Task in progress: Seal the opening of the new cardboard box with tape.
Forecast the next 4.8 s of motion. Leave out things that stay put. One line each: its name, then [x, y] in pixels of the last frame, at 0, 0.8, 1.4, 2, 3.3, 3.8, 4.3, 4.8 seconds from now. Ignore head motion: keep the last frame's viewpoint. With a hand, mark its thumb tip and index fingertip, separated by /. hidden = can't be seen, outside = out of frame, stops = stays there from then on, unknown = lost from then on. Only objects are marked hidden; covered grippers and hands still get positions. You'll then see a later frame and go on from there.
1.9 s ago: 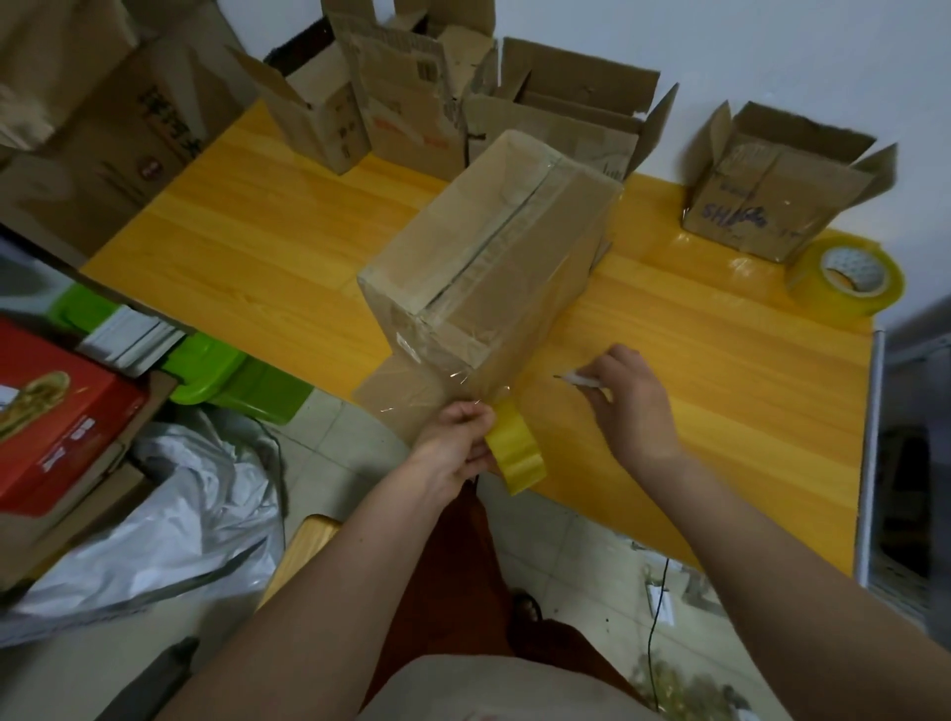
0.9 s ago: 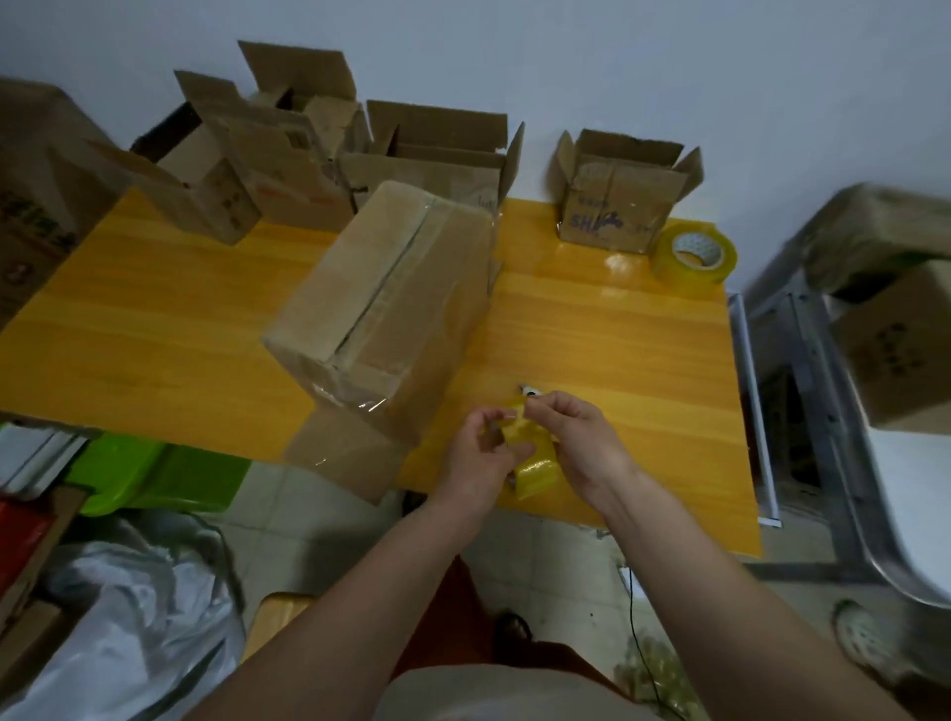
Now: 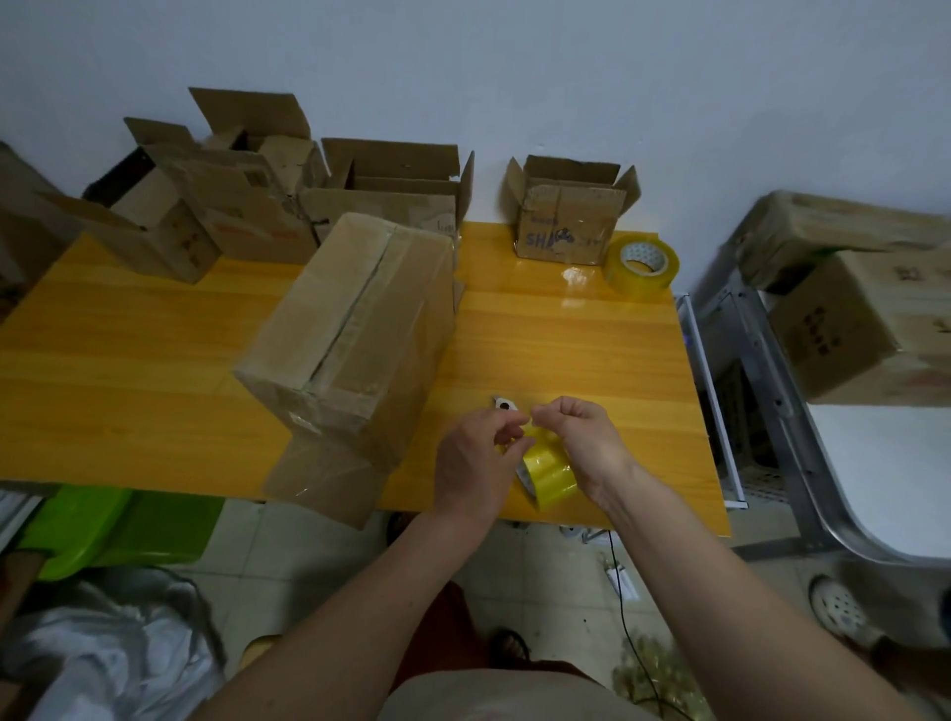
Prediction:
long brown cardboard box with taped seam: [357, 339] [357, 339] [357, 339] [357, 339] [400, 337] [396, 332] [401, 332] [407, 331]
yellowish clear packing tape roll: [544, 467] [516, 435] [546, 427] [596, 428] [581, 422] stops
left hand: [532, 441]/[527, 416] [506, 413]/[501, 411] [505, 403]/[522, 402] [432, 422]/[466, 401] [332, 350]/[335, 328] [335, 422]/[330, 394] [320, 393]/[342, 380] [298, 412]/[341, 376]
right hand: [529, 412]/[539, 423] [538, 417]/[527, 391] [534, 442]/[557, 458] [605, 455]/[584, 447] [483, 340]/[454, 342] [426, 377]/[442, 336] [349, 414]/[358, 349] [360, 438]/[356, 340]

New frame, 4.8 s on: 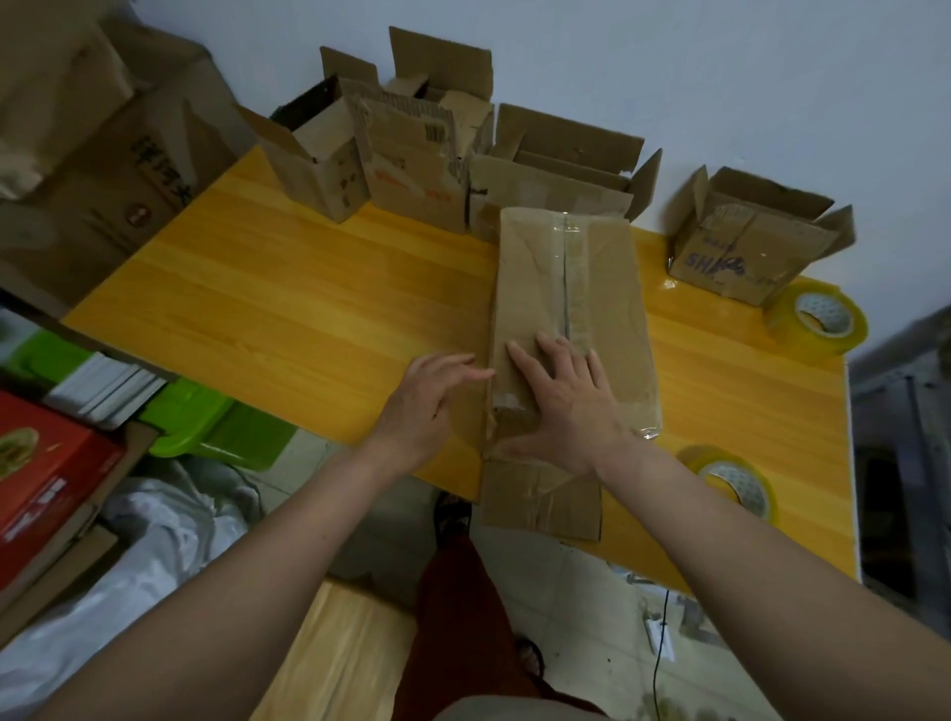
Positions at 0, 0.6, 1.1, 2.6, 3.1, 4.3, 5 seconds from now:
left hand: [436, 390]/[487, 366] [482, 410]/[485, 408] [475, 402]/[479, 395] [501, 358]/[503, 343] [529, 377]/[528, 333] [600, 419]/[614, 365] [613, 420]/[606, 358]
right hand: [492, 436]/[513, 332] [494, 419]/[513, 334] [493, 421]/[512, 337] [500, 413]/[508, 335] [561, 459]/[564, 358] [627, 439]/[615, 378] [632, 462]/[632, 418]

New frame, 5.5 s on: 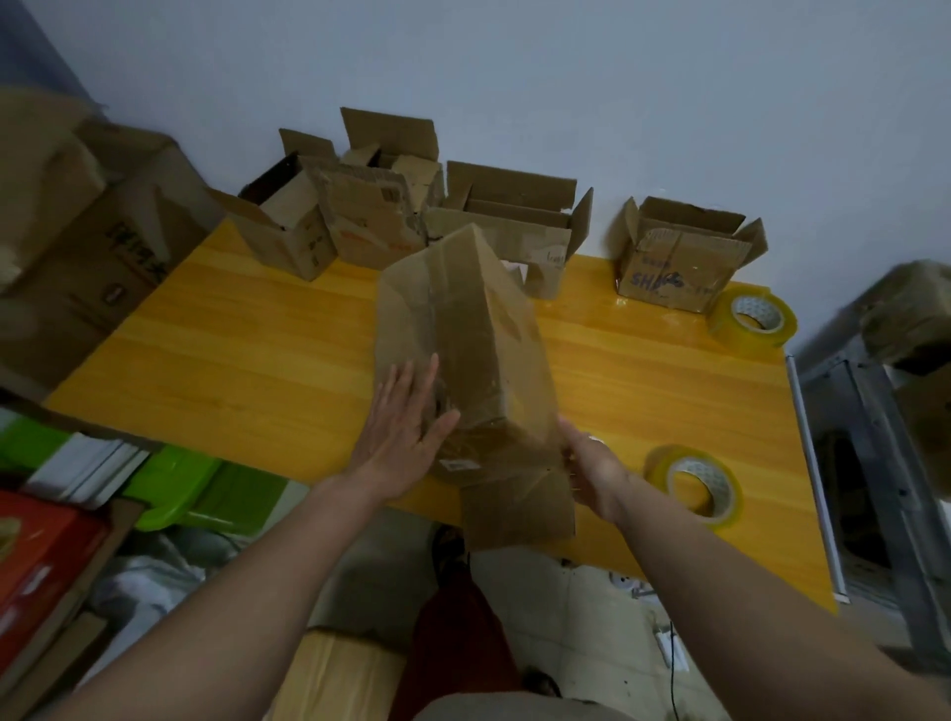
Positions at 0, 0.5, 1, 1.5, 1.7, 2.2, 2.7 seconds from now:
long brown cardboard box with taped seam: [468, 364] [468, 355] [439, 366] [411, 352] [350, 354] [365, 243] [372, 243]
left hand: [456, 405]/[426, 351] [436, 372]/[381, 319] [521, 436]/[403, 367] [364, 405]/[391, 438] [346, 437]/[369, 446] [397, 290]/[351, 277] [462, 314]/[456, 301]
right hand: [552, 419]/[543, 453] [529, 389]/[530, 372] [563, 385]/[556, 351] [483, 363]/[506, 372] [455, 326]/[449, 326] [482, 267]/[498, 244] [530, 308]/[513, 287]

